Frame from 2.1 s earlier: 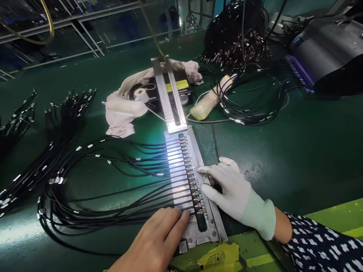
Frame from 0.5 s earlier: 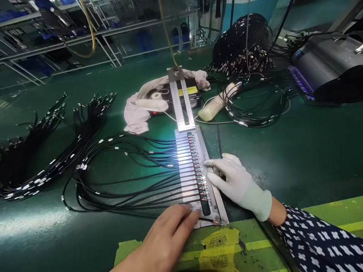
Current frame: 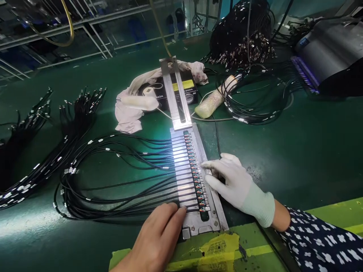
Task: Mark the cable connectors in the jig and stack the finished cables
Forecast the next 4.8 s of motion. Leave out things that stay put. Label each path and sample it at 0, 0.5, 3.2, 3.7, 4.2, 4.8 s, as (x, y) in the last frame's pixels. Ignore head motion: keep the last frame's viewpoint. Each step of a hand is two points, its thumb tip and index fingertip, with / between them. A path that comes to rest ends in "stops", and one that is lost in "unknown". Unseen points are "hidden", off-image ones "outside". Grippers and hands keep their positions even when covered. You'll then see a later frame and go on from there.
tape-wrapped brown sleeve: (216, 98) (216, 98) hidden hidden (216, 155) (212, 101)
black dispenser pen with white-blue label: hidden hidden hidden (297, 124) outside (280, 136)

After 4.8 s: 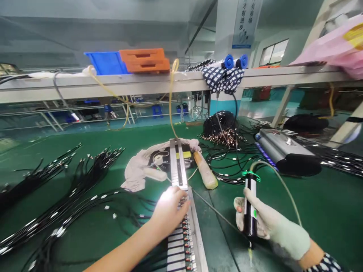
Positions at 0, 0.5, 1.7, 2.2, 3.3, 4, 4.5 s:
black dispenser pen with white-blue label: (251, 208) (217, 181) (210, 202) (210, 203) (210, 201) (212, 209) (210, 206)
left hand: (189, 201)/(188, 199) (171, 194)/(172, 195) (171, 200)/(172, 201) stops
right hand: (243, 187)/(239, 210) (201, 182)/(199, 185) (193, 204)/(191, 198) (194, 204)/(191, 199) (195, 204)/(190, 197) (196, 212)/(191, 202) (195, 208)/(190, 201)

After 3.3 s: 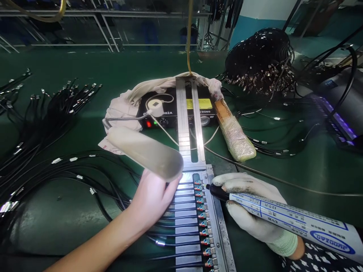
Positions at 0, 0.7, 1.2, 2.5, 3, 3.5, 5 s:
black dispenser pen with white-blue label: (281, 217) (285, 233) (283, 229) (294, 255) (291, 247) (295, 251) (304, 271)
right hand: (228, 198)/(224, 191) (230, 213)/(227, 202) (230, 207)/(225, 199) (233, 228)/(229, 215) (231, 224)/(229, 212) (233, 224)/(230, 214) (237, 237)/(232, 226)

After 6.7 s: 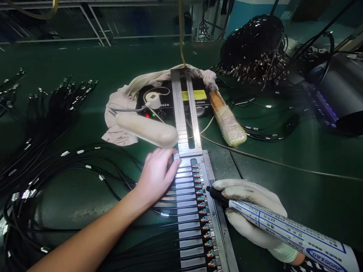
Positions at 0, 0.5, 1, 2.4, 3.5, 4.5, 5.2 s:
black dispenser pen with white-blue label: (277, 224) (280, 229) (278, 226) (284, 240) (281, 235) (286, 250) (287, 251)
right hand: (227, 209)/(224, 197) (229, 213)/(225, 201) (228, 211)/(225, 199) (232, 220)/(227, 209) (229, 219)/(228, 206) (234, 228)/(230, 216) (235, 230)/(231, 217)

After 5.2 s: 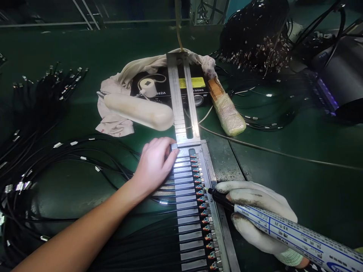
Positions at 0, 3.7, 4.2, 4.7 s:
black dispenser pen with white-blue label: (284, 231) (307, 243) (304, 263) (304, 266)
right hand: (232, 215)/(229, 202) (244, 218)/(244, 212) (236, 233)/(235, 223) (237, 233)/(235, 224)

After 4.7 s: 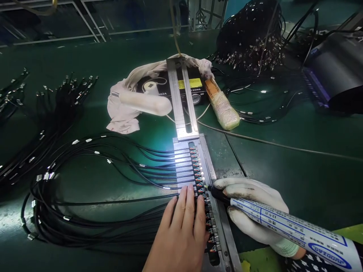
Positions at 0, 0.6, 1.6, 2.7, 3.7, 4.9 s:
black dispenser pen with white-blue label: (281, 224) (281, 222) (284, 225) (283, 232) (284, 236) (290, 238)
left hand: (208, 228)/(203, 197) (209, 228)/(204, 198) (208, 227)/(204, 197) (213, 240)/(205, 207) (216, 241)/(205, 207) (216, 243)/(205, 207)
right hand: (230, 207)/(226, 196) (230, 208)/(227, 197) (231, 208)/(228, 197) (234, 218)/(229, 203) (234, 223)/(230, 206) (240, 222)/(235, 206)

